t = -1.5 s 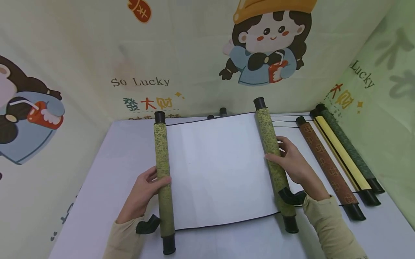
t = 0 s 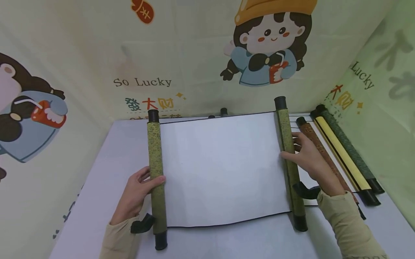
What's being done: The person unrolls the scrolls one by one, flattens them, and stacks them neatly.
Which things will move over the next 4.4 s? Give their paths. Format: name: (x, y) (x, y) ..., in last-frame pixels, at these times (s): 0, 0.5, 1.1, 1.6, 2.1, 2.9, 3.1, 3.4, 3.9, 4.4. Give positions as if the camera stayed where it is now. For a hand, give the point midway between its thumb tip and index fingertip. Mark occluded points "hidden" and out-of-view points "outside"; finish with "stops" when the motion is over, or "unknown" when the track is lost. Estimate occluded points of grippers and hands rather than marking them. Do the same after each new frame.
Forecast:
olive-green patterned scroll with white paper: (224, 171) (225, 172) (224, 170) (228, 171) (236, 170) (254, 170) (260, 169) (272, 166) (290, 164) (298, 166)
left hand: (155, 172) (151, 173) (151, 170) (154, 170) (158, 169) (171, 165) (177, 163) (187, 159) (205, 156) (220, 156)
right hand: (287, 143) (295, 141) (297, 141) (302, 140) (317, 140) (344, 138) (350, 137) (366, 135) (381, 133) (382, 136)

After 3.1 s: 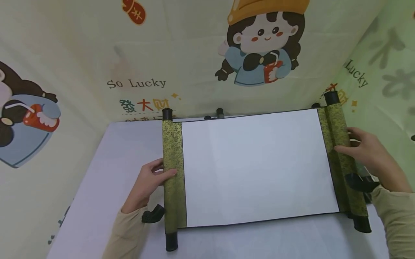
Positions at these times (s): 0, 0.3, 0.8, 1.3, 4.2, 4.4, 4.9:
olive-green patterned scroll with white paper: (256, 169) (269, 166) (286, 163) (295, 165) (298, 169) (300, 169) (311, 169)
left hand: (172, 165) (182, 160) (201, 157) (215, 157) (229, 161) (229, 161) (217, 159)
right hand: (345, 135) (360, 133) (375, 131) (377, 134) (347, 140) (345, 140) (333, 138)

